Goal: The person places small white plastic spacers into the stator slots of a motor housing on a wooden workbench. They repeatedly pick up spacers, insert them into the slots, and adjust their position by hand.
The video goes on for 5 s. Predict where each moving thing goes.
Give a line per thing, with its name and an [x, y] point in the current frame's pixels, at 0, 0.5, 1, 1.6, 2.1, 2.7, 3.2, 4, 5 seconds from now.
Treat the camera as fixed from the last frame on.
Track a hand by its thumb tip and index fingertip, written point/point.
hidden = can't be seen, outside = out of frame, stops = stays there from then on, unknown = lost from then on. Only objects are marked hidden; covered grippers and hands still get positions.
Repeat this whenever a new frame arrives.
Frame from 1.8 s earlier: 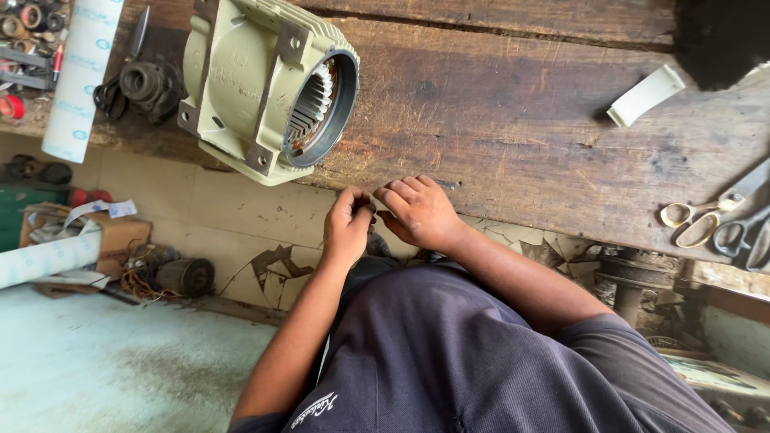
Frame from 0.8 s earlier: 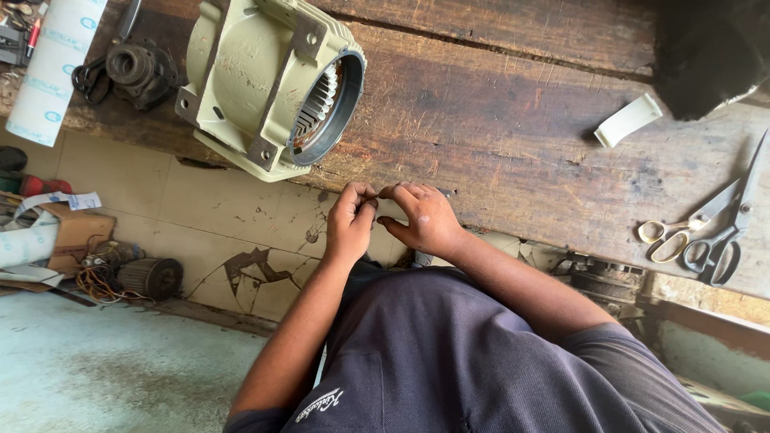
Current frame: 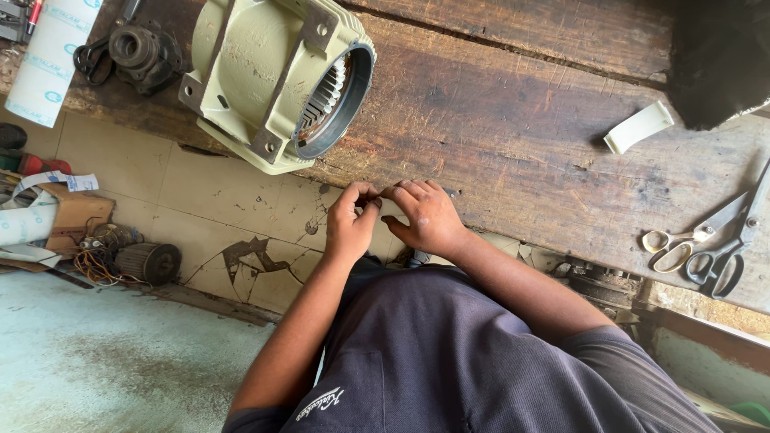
small white plastic spacer strip: [387, 206] [391, 203] [389, 202] [392, 208] [386, 210] [394, 205] [411, 187] [399, 211] [349, 202]
left hand: [377, 201]/[376, 194] [381, 202]/[381, 190] [379, 206]/[378, 199] [378, 202]/[377, 196] [368, 203]/[369, 200] [377, 213]/[375, 191] [383, 206]/[383, 197] [386, 204]/[384, 200] [345, 195]/[346, 186]
right hand: [388, 222]/[385, 193] [394, 217]/[390, 189] [394, 217]/[389, 190] [389, 225]/[390, 197] [383, 223]/[382, 198] [386, 218]/[389, 189] [416, 186]/[426, 173] [401, 228]/[397, 198] [347, 220]/[345, 191]

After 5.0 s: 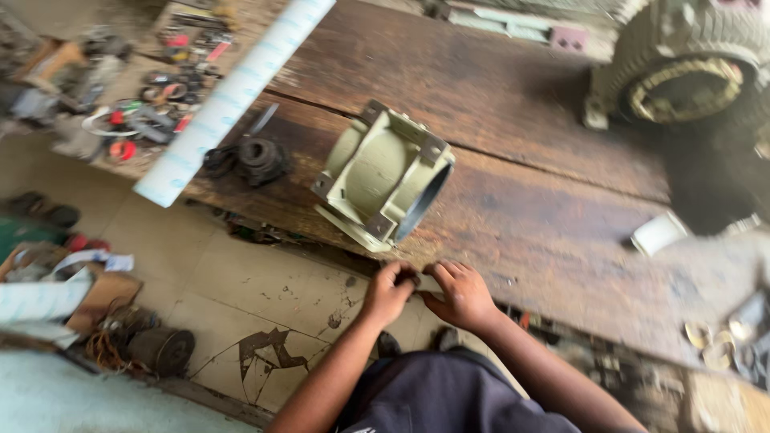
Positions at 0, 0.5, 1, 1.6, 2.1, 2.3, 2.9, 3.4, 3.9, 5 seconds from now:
small white plastic spacer strip: [425, 281] [434, 286] [435, 273] [432, 269] [425, 269] [424, 271] [431, 277] [430, 276] [431, 280] [453, 263]
left hand: [419, 276]/[420, 268] [425, 281]/[424, 274] [426, 274]/[427, 266] [424, 271]/[425, 264] [419, 270]/[421, 266] [420, 269]/[421, 265] [424, 268]/[426, 265] [423, 265]/[422, 261] [424, 273]/[426, 267] [436, 270]/[435, 259]
right hand: [424, 297]/[426, 271] [430, 297]/[437, 276] [435, 287]/[437, 264] [433, 284]/[435, 258] [427, 282]/[427, 258] [424, 284]/[426, 261] [427, 290]/[431, 263] [424, 290]/[428, 264] [427, 294]/[431, 267] [448, 272]/[452, 254]

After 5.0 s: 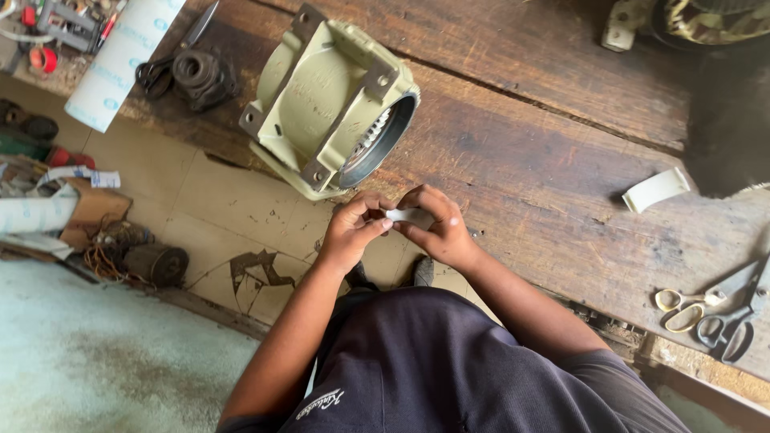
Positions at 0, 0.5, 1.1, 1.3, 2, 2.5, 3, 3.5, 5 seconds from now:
small white plastic spacer strip: [407, 216] [400, 207] [371, 155] [369, 154] [371, 157] hidden hidden hidden [363, 157]
left hand: [389, 221]/[389, 209] [383, 212]/[383, 195] [362, 226]/[359, 204] [361, 227]/[359, 204] [360, 227]/[360, 206] [359, 227]/[360, 207] [359, 227]/[358, 207] [358, 226]/[356, 206] [365, 221]/[358, 192]
right hand: [398, 226]/[403, 208] [395, 215]/[399, 198] [372, 163]/[375, 151] [369, 162]/[372, 150] [362, 157]/[366, 145] [367, 159]/[365, 143] [364, 171]/[367, 150] [366, 172]/[365, 157] [369, 173]/[374, 172]

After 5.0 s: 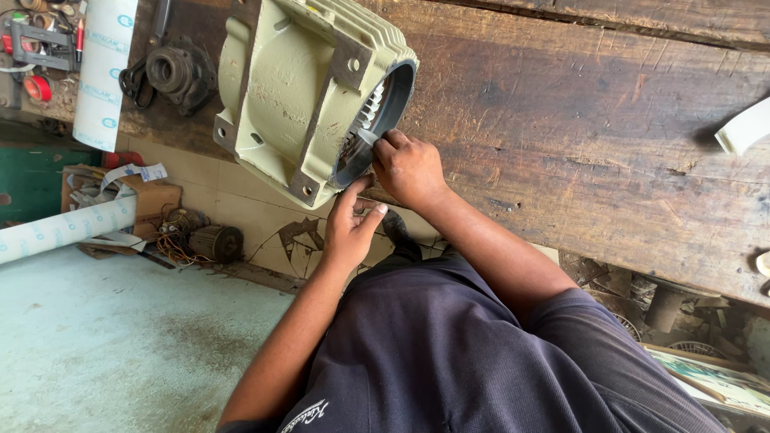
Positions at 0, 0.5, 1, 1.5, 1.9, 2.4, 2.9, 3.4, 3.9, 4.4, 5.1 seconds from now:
left hand: [382, 209]/[369, 177] [378, 205]/[368, 179] [379, 204]/[368, 179] [379, 205]/[369, 179] [378, 204]/[369, 178] [377, 205]/[369, 180] [378, 205]/[368, 180] [378, 204]/[368, 179] [353, 226]/[351, 208] [294, 195]/[234, 122] [443, 242]/[387, 184]
right hand: [376, 155]/[382, 152] [372, 159]/[380, 146] [360, 146]/[367, 139] [382, 154]/[376, 141] [373, 143]/[375, 133] [370, 139]/[376, 133] [371, 140]/[376, 133] [368, 136]/[376, 129] [386, 149]/[392, 138] [333, 213]/[335, 164] [413, 165]/[434, 88]

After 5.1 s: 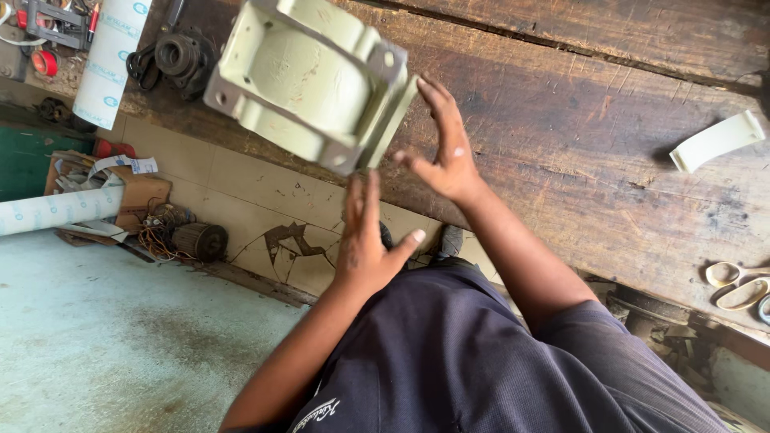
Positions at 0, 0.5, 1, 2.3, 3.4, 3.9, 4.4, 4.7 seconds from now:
pale green motor housing: [313, 84] [299, 79] [307, 62] [298, 70] [298, 61] stops
left hand: [421, 230]/[373, 171] [302, 146]/[255, 105] [326, 117]/[297, 82] stops
right hand: [398, 156]/[422, 85] [382, 76]/[383, 30] [389, 105]/[394, 97] [358, 106]/[362, 85] [357, 110]/[359, 92] [355, 111]/[359, 90] [367, 102]/[368, 92] [363, 101]/[366, 87]

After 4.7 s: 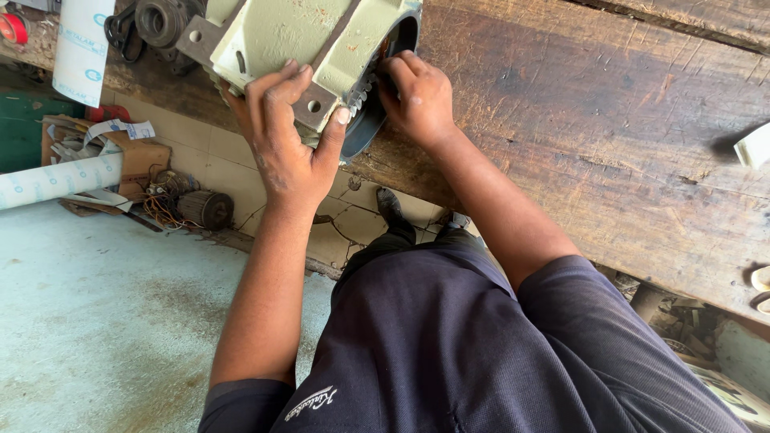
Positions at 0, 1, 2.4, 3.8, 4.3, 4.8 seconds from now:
pale green motor housing: [307, 46] [307, 49] [308, 50] [306, 62] [307, 67] [320, 61]
left hand: [346, 109]/[309, 76] [344, 106]/[307, 75] [345, 104]/[309, 76] [337, 160]/[267, 118] [383, 141]/[296, 84] [357, 138]/[327, 76]
right hand: [379, 80]/[383, 64] [375, 84]/[377, 62] [370, 72]/[379, 66] [373, 149]/[399, 105] [394, 191]/[392, 177] [389, 125]/[392, 109]

